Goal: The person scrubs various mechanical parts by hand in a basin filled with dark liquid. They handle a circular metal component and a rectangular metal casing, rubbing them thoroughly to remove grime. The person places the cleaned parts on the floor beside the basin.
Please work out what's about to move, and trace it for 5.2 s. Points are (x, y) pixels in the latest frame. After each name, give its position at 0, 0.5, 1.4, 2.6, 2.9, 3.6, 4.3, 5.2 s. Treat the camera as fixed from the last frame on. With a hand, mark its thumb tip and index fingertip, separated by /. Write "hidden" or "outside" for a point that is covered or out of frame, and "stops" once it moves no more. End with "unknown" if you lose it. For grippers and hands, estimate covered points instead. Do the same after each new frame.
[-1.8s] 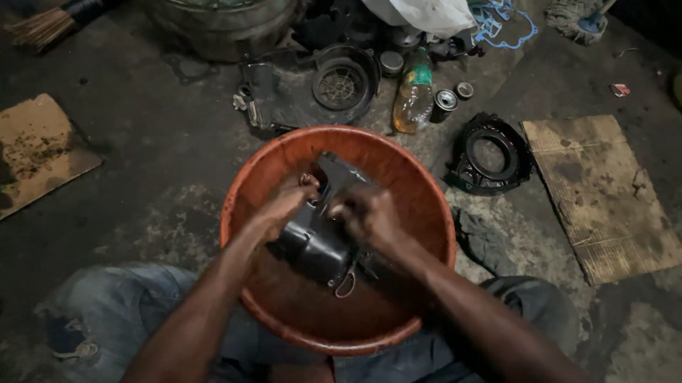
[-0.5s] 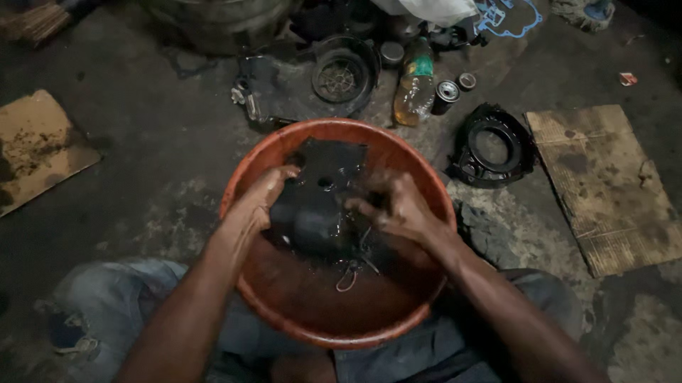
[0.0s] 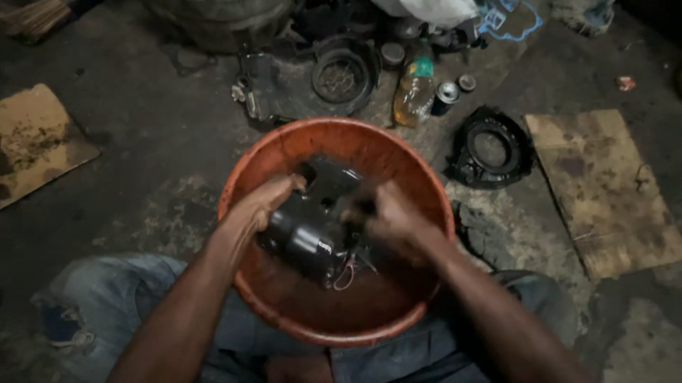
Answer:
black engine cover casing: (314, 221) (312, 228) (324, 230) (317, 203) (318, 206) (319, 202) (321, 207) (320, 200)
small dark scrubbing rag: (360, 204) (374, 203) (364, 171) (389, 160) (392, 161) (373, 205) (357, 199) (365, 204)
left hand: (302, 186)/(306, 189) (315, 199)/(312, 192) (350, 208)/(328, 162) (347, 231)/(364, 201) (352, 220)/(367, 189) (312, 167)/(318, 165) (329, 177)/(339, 175) (317, 165)/(315, 185)
right hand: (343, 219)/(347, 203) (379, 204)/(385, 196) (356, 166)/(357, 152) (378, 162)/(381, 159) (379, 163)/(390, 158) (377, 208)/(385, 202) (340, 198)/(333, 186) (352, 208)/(366, 204)

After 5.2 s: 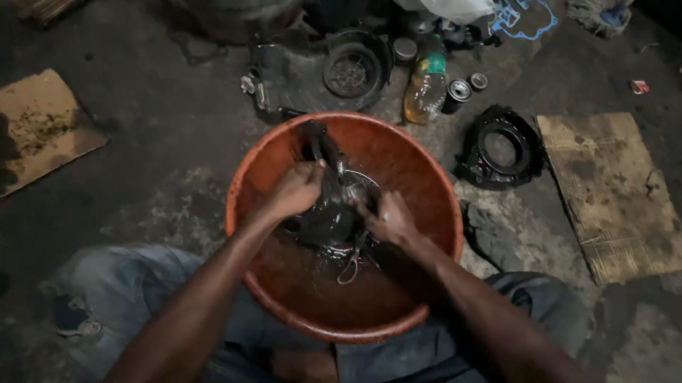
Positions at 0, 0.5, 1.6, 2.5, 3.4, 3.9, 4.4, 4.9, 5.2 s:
black engine cover casing: (324, 197) (328, 197) (337, 201) (335, 205) (353, 191) (349, 200) (348, 198) (359, 206) (363, 203)
small dark scrubbing rag: (369, 202) (371, 199) (367, 230) (396, 195) (412, 168) (369, 186) (358, 183) (367, 189) (380, 183)
left hand: (323, 161)/(319, 181) (328, 164)/(321, 175) (338, 196)/(344, 200) (342, 195)/(342, 197) (329, 154)/(342, 167) (334, 151)/(347, 158) (353, 143)/(369, 154) (342, 158)/(360, 163) (334, 159)/(354, 157)
right hand: (356, 206)/(370, 202) (373, 206)/(385, 203) (352, 246)/(345, 224) (385, 207)/(383, 193) (395, 170)/(391, 159) (352, 197)/(347, 184) (355, 198)/(348, 180) (382, 194)/(351, 179) (390, 185)/(366, 171)

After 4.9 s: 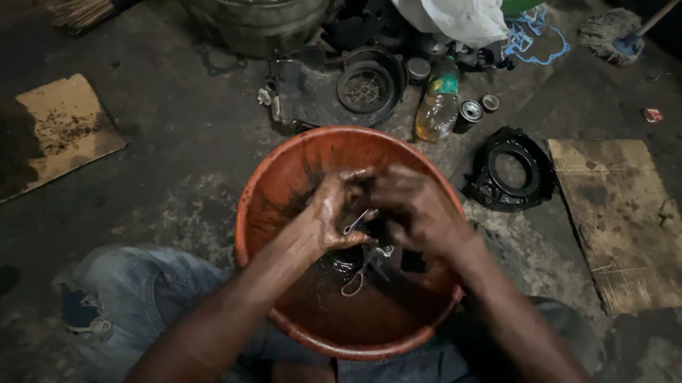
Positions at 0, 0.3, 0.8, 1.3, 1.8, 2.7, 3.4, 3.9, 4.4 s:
black engine cover casing: (371, 221) (375, 219) (365, 209) (362, 214) (348, 200) (343, 206) (348, 203) (353, 198) (355, 199)
small dark scrubbing rag: (382, 206) (395, 201) (403, 203) (408, 183) (403, 195) (364, 179) (375, 177) (390, 184) (398, 186)
left hand: (357, 174)/(374, 179) (350, 174)/(368, 173) (351, 167)/(372, 176) (342, 163)/(350, 170) (324, 159)/(329, 157) (339, 168)/(346, 168) (350, 201)/(350, 163) (361, 206)/(340, 162) (358, 209)/(341, 164)
right hand: (396, 212)/(366, 195) (404, 203)/(381, 188) (401, 199)/(389, 194) (404, 183)/(398, 172) (393, 198)/(404, 197) (352, 183)/(370, 155) (357, 174)/(360, 151) (400, 189)/(382, 154) (381, 189)/(385, 161)

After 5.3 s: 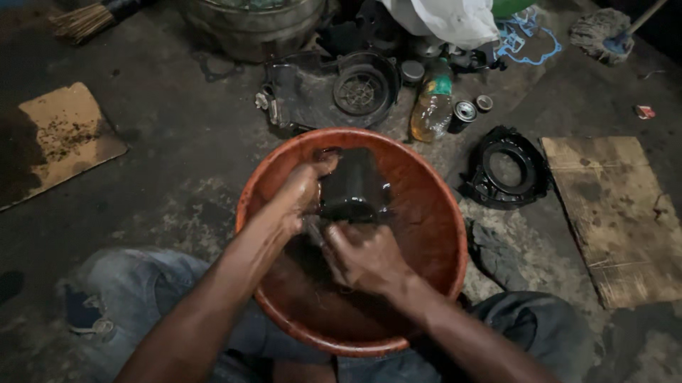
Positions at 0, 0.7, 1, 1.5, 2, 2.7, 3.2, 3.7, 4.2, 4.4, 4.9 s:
black engine cover casing: (350, 197) (343, 208) (342, 209) (337, 224) (350, 233) (342, 237) (346, 222) (351, 217) (354, 223) (354, 222) (348, 223)
small dark scrubbing rag: (332, 239) (365, 228) (400, 182) (385, 217) (350, 189) (331, 196) (365, 207) (380, 196) (369, 194) (398, 185) (390, 184)
left hand: (331, 159)/(344, 159) (333, 168)/(335, 176) (327, 169)/(320, 175) (323, 174)/(324, 185) (327, 178)/(328, 187) (324, 181)/(336, 185) (325, 167)/(335, 171) (331, 170)/(336, 172) (338, 174)/(349, 175) (333, 170)/(340, 175) (311, 173)/(317, 172)
right hand: (330, 246)/(333, 228) (365, 241)/(369, 207) (394, 193)/(405, 179) (385, 221)/(387, 209) (349, 199)/(344, 157) (328, 206)/(331, 191) (346, 214)/(341, 192) (382, 207)/(361, 178) (366, 208)/(358, 182) (385, 187)/(382, 168) (386, 185)/(385, 174)

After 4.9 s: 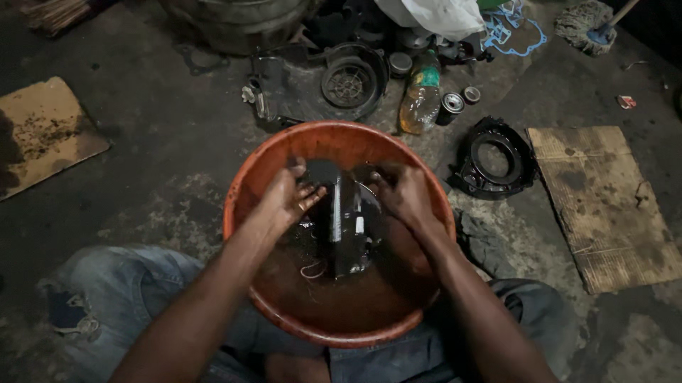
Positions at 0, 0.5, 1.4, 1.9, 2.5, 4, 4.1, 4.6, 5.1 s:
black engine cover casing: (339, 218) (332, 221) (328, 218) (334, 217) (331, 218) (337, 216) (341, 215) (344, 198) (338, 187)
small dark scrubbing rag: (379, 179) (372, 200) (349, 230) (369, 217) (383, 193) hidden hidden hidden hidden
left hand: (300, 169)/(306, 169) (310, 168)/(321, 178) (312, 174)/(316, 176) (311, 174)/(315, 175) (306, 170)/(313, 174) (338, 224)/(330, 217) (327, 214)/(307, 212) (312, 176)/(275, 132) (305, 168)/(303, 147)
right hand: (375, 179)/(375, 168) (373, 211)/(383, 199) (349, 243)/(341, 219) (364, 220)/(354, 202) (376, 194)/(392, 199) (387, 195)/(403, 193) (387, 188)/(402, 195) (386, 197)/(396, 202) (389, 191)/(404, 192)

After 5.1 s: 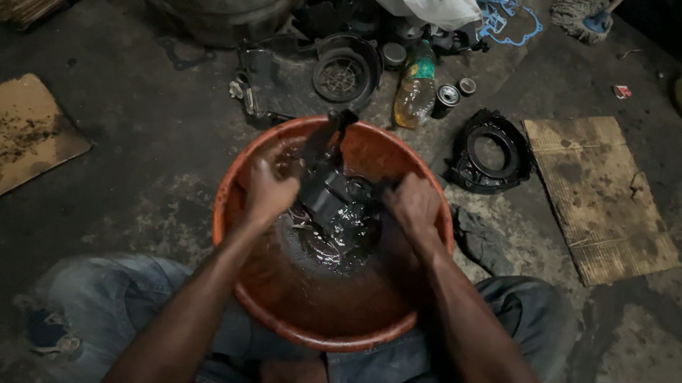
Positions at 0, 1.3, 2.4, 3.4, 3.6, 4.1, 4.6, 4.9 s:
black engine cover casing: (332, 186) (330, 171) (308, 149) (314, 162) (321, 162) (321, 160) (324, 165) (323, 168)
small dark scrubbing rag: hidden hidden (323, 227) (326, 235) (375, 197) (359, 203) (344, 219) (340, 223)
left hand: (297, 168)/(295, 145) (320, 185)/(313, 197) (285, 154)/(293, 148) (297, 148)/(304, 154) (300, 153)/(305, 155) (292, 166)/(297, 157) (300, 154)/(294, 149) (301, 156)/(295, 153)
right hand: (386, 189)/(402, 190) (342, 206)/(347, 198) (316, 222)/(311, 210) (352, 254)/(322, 230) (379, 211)/(372, 183) (352, 205)/(351, 194) (335, 213)/(348, 217) (337, 226)/(352, 224)

